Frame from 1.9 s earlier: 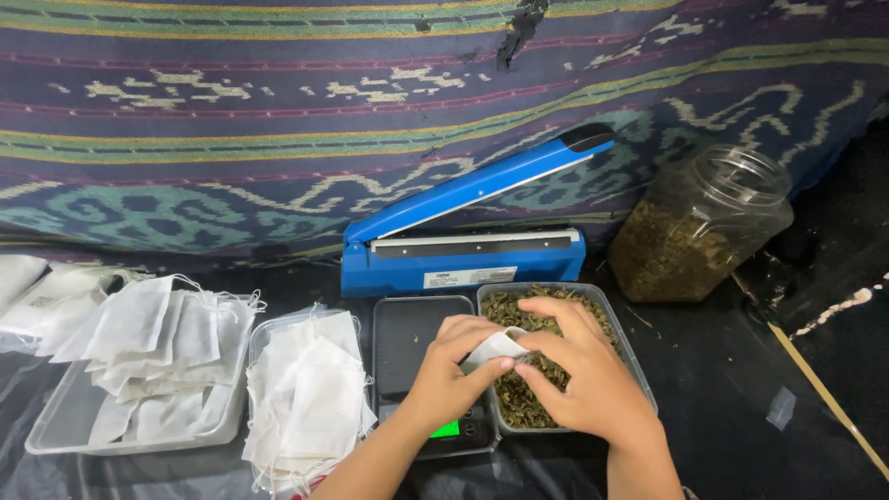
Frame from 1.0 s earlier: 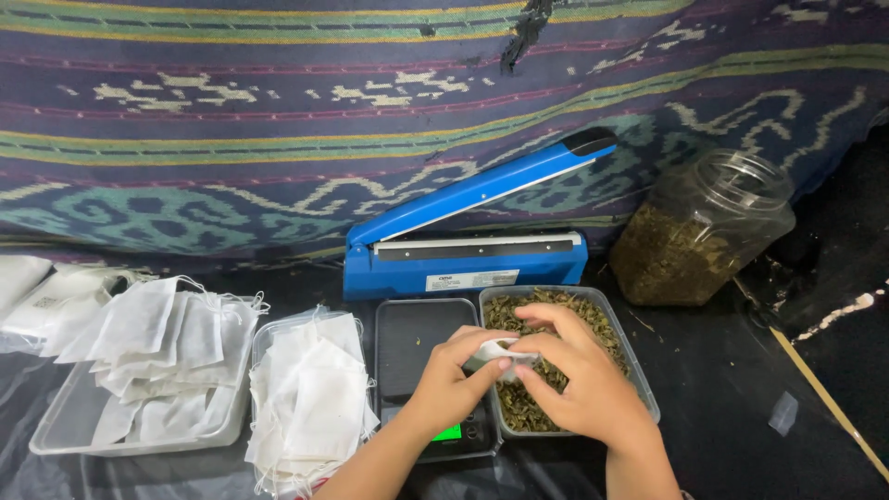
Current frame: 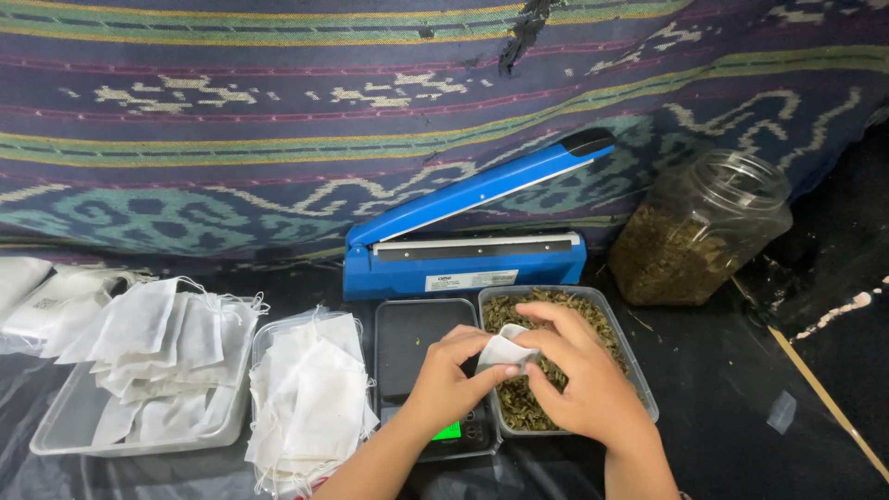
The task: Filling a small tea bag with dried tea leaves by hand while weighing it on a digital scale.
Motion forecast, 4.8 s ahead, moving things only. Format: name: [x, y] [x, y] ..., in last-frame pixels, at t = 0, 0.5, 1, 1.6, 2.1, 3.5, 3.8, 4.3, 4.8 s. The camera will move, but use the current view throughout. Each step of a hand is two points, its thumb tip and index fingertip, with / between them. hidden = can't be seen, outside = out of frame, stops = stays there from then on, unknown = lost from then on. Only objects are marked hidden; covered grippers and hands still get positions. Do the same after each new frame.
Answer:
left hand: [516, 371]/[516, 354] [512, 362]/[519, 345] [513, 371]/[515, 339] [504, 355]/[502, 333] [502, 356]/[502, 334] [499, 353]/[499, 334] [499, 355]/[500, 335] [506, 361]/[503, 334] [508, 364]/[504, 338]
right hand: [528, 360]/[510, 345] [523, 357]/[511, 339] [521, 361]/[523, 367] [553, 336]/[544, 327] [547, 352]/[540, 356] [533, 377]/[543, 342] [537, 367]/[540, 362] [533, 343]/[525, 332] [528, 336]/[521, 324]

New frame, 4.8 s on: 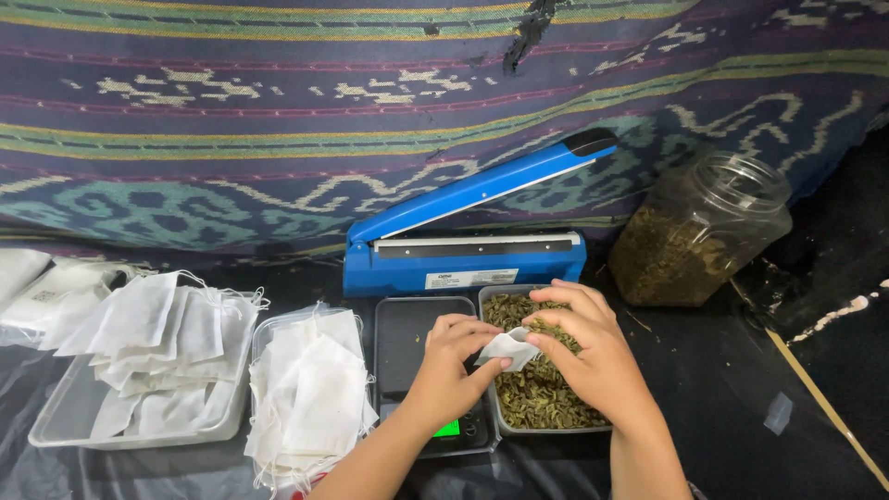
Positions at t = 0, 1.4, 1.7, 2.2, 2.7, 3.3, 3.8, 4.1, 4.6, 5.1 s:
white drawstring tea bag: [508, 350] [509, 350] [504, 345] [507, 356] [503, 362] [442, 348] stops
left hand: [509, 363]/[505, 337] [509, 361]/[508, 337] [509, 359]/[511, 339] [513, 369]/[517, 340] [505, 355]/[505, 358] [439, 340]/[431, 308] [420, 306]/[414, 290] [426, 308]/[424, 299] [435, 315]/[436, 308] [432, 335]/[433, 332]
right hand: [529, 335]/[523, 323] [539, 332]/[528, 326] [523, 349]/[508, 339] [522, 353]/[514, 361] [518, 348]/[511, 352] [531, 335]/[527, 334] [528, 337]/[525, 339] [528, 338]/[523, 341] stops

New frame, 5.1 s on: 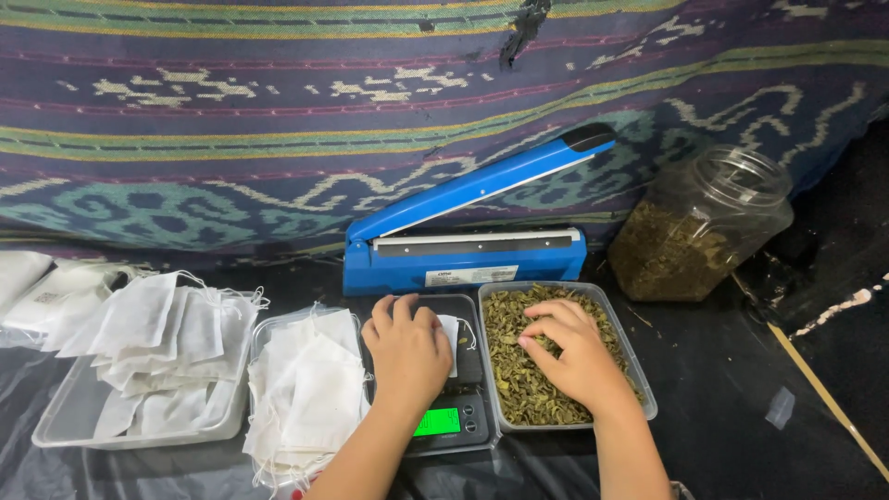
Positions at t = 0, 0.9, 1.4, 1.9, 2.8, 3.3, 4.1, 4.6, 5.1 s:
white drawstring tea bag: [446, 343] [505, 348] [491, 371] [490, 357] [225, 333] [120, 318] [87, 343] stops
white drawstring tea bag: [322, 397] [322, 397] [322, 397] [322, 397] [322, 397] [322, 397] [322, 397] [328, 386] [380, 328]
left hand: [433, 332]/[434, 329] [511, 357]/[511, 340] [503, 350]/[508, 341] [497, 344]/[497, 336] [203, 298]/[201, 293] [175, 304]/[143, 282] [306, 340]/[290, 309] [337, 386]/[327, 353] [364, 312]/[372, 316]
right hand: [528, 337]/[522, 341] [525, 342]/[512, 338] [517, 357]/[502, 359] [536, 337]/[524, 342] [533, 332]/[531, 342] [531, 339]/[526, 341] stops

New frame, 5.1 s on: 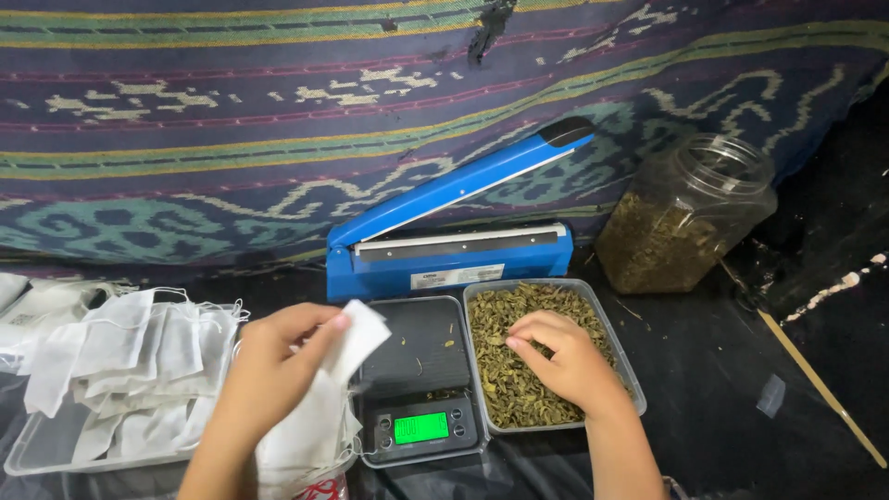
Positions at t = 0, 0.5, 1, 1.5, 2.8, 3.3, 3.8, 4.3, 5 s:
white drawstring tea bag: [350, 342] [471, 341] [471, 356] [459, 343] [470, 353] [479, 343] [472, 342] stops
left hand: [341, 323]/[350, 325] [464, 327]/[470, 329] [484, 366]/[484, 319] [454, 328]/[471, 323] [463, 336]/[479, 314] [475, 349]/[473, 331] [476, 350]/[474, 329] [475, 350]/[478, 336] [478, 358]/[480, 328]
right hand: [512, 344]/[507, 344] [499, 357]/[496, 329] [497, 368]/[491, 364] [514, 338]/[510, 322] [527, 329]/[523, 329] [536, 325]/[531, 323] [500, 334]/[496, 332] [496, 337]/[481, 330] [491, 346]/[473, 336]

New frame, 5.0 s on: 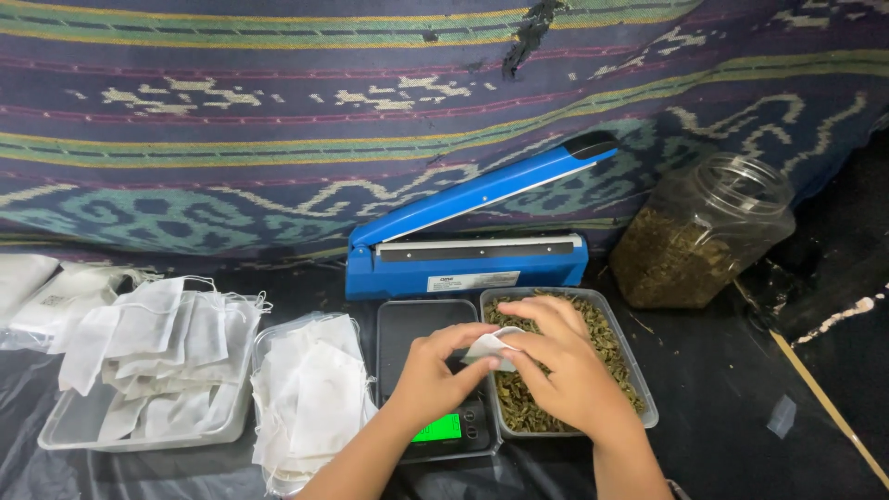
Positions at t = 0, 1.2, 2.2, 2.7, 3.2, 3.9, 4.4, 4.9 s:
left hand: [495, 361]/[498, 332] [497, 360]/[499, 345] [506, 367]/[506, 356] [500, 362]/[502, 351] [501, 364]/[506, 352] [488, 357]/[500, 346] [497, 360]/[503, 345] [500, 365]/[506, 352]
right hand: [510, 349]/[492, 339] [552, 345]/[545, 350] [510, 351]/[507, 351] [523, 356]/[504, 355] [525, 359]/[504, 351] [543, 373]/[537, 369] [562, 336]/[552, 334] [517, 349]/[505, 354]

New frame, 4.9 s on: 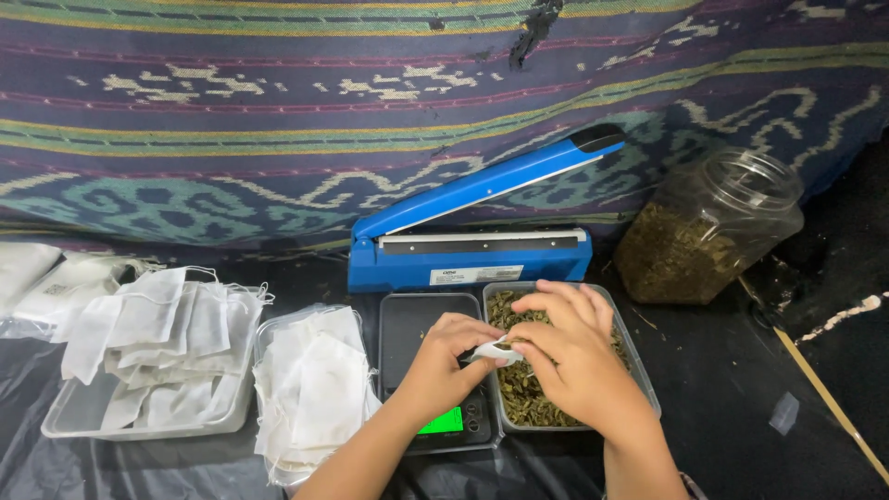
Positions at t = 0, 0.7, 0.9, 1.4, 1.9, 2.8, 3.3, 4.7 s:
white drawstring tea bag: [496, 353] [494, 347] [491, 353] [500, 353] [498, 351] [497, 353] [500, 352] [496, 308]
left hand: [503, 359]/[509, 346] [504, 356]/[507, 345] [504, 361]/[509, 348] [499, 359]/[509, 344] [488, 351]/[505, 338] [500, 361]/[506, 348] [501, 363]/[507, 349] [471, 324]/[477, 320]
right hand: [520, 342]/[509, 347] [522, 349]/[495, 339] [506, 354]/[499, 349] [541, 322]/[534, 317] [547, 343]/[546, 356] [513, 336]/[497, 341] [524, 339]/[513, 342] [518, 366]/[519, 361]

